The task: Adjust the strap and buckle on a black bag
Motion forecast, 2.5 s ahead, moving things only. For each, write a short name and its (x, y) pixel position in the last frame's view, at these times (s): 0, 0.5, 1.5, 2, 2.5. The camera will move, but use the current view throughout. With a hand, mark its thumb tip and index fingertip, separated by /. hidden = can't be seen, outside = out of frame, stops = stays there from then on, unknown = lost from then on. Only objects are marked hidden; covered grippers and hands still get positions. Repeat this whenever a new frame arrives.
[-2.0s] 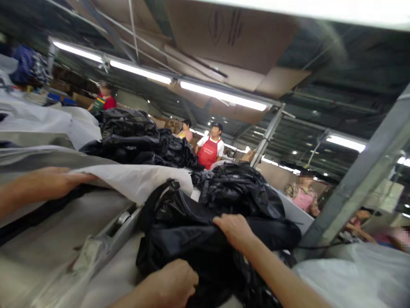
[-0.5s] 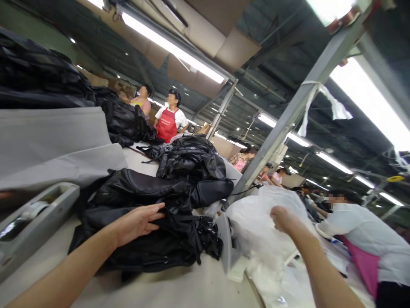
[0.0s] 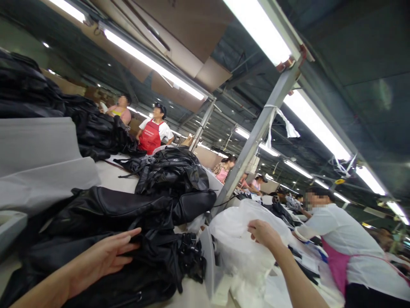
small translucent plastic bag: hidden (248, 231) (270, 210) (178, 212) (169, 233)
left hand: (128, 231)/(137, 230) (127, 232)/(137, 233) (125, 236)/(138, 236) (173, 239)/(178, 201) (161, 220)/(162, 216)
right hand: (245, 229)/(249, 235) (253, 231)/(251, 234) (285, 185)/(283, 191) (170, 184)/(180, 192) (171, 198)/(165, 198)

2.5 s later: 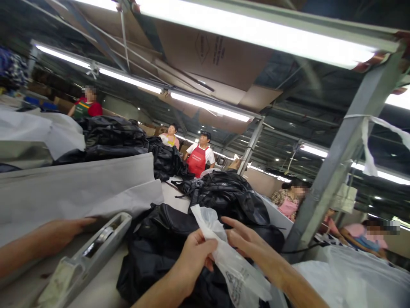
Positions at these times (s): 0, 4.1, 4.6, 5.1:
black bag with flap and strap: (163, 255) (182, 255) (187, 258) (186, 268)
left hand: (220, 243)/(220, 241) (180, 248)/(191, 245) (178, 237)/(191, 236) (177, 233)/(187, 234)

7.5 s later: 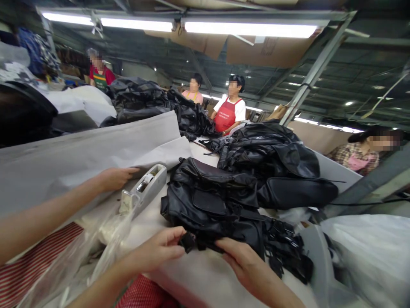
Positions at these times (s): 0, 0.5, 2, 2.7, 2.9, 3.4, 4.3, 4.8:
black bag with flap and strap: (211, 210) (207, 194) (210, 203) (207, 213) (205, 212) (205, 210) (205, 214) (206, 215)
small black buckle: (188, 242) (193, 179) (177, 211) (173, 252) (184, 255) (188, 253) (194, 227) (202, 223)
left hand: (184, 255)/(192, 245) (195, 186)/(200, 180) (181, 221)/(177, 223) (176, 257)/(177, 258) (185, 255)/(181, 268) (187, 257)/(189, 264) (196, 226)/(196, 226) (204, 225)/(205, 229)
right hand: (227, 257)/(213, 248) (224, 206)/(218, 206) (228, 251)/(210, 242) (200, 248)/(192, 256) (186, 262)/(186, 273) (189, 258)/(187, 261) (218, 240)/(204, 251) (212, 256)/(204, 257)

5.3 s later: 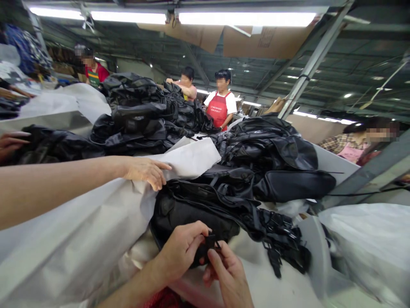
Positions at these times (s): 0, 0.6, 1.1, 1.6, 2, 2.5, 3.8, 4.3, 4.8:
black bag with flap and strap: (202, 214) (200, 219) (199, 222) (198, 224) (198, 230) (195, 234) (195, 234) (194, 232) (195, 235)
small black buckle: (211, 238) (208, 263) (201, 271) (194, 279) (179, 286) (177, 294) (169, 303) (172, 297) (176, 285)
left hand: (202, 235)/(209, 241) (201, 264)/(209, 275) outside outside outside outside outside outside (175, 304)/(175, 302)
right hand: (209, 248)/(204, 249) (216, 260)/(211, 261) unknown

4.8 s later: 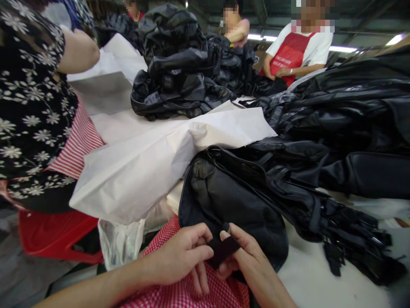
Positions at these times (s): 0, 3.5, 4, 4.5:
black bag with flap and strap: (236, 204) (242, 193) stops
small black buckle: (213, 240) (243, 238) (241, 241) (239, 249)
left hand: (212, 254)/(212, 252) (232, 279)/(243, 263) (233, 259)/(235, 258) (234, 260)/(233, 262)

